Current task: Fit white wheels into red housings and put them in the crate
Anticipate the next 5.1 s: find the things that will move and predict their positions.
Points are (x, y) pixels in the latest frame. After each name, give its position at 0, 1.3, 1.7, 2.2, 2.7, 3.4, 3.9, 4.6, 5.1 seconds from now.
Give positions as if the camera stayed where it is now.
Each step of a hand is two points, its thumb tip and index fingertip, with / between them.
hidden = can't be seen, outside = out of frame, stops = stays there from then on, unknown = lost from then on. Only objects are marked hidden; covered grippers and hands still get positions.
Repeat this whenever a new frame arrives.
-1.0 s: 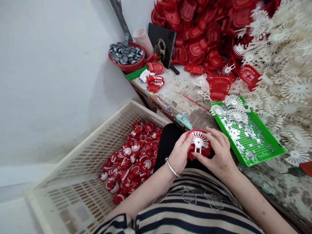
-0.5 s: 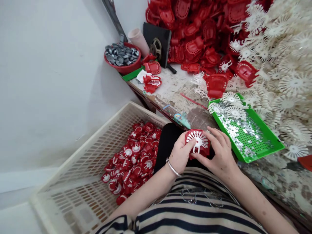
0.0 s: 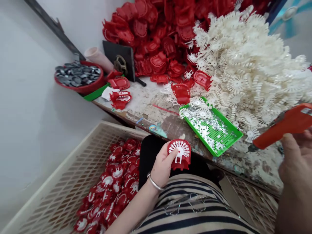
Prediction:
red plastic housing: (179, 155) (186, 161) (186, 159) (185, 157) (186, 157) (185, 155) (186, 154) (186, 158) (184, 157)
white spoked plastic wheel: (179, 150) (186, 156) (186, 155) (185, 154) (185, 154) (185, 152) (185, 148) (185, 153) (183, 153)
orange electric screwdriver: (288, 125) (247, 95) (231, 94) (233, 95) (235, 94) (245, 94) (223, 115) (219, 120) (213, 121)
left hand: (178, 148)/(177, 142) (185, 154)/(184, 147) (185, 153)/(185, 147) (184, 151)/(184, 146) (184, 151)/(184, 146) (185, 149)/(184, 144) (186, 146)/(185, 140) (186, 151)/(186, 145) (185, 149)/(185, 146)
right hand: (277, 137)/(302, 126) (221, 101)/(225, 102) (209, 99)/(213, 102) (210, 98)/(214, 101) (212, 97)/(215, 102) (221, 93)/(223, 97) (202, 118)/(202, 118) (193, 121)/(196, 121) (185, 125)/(192, 122)

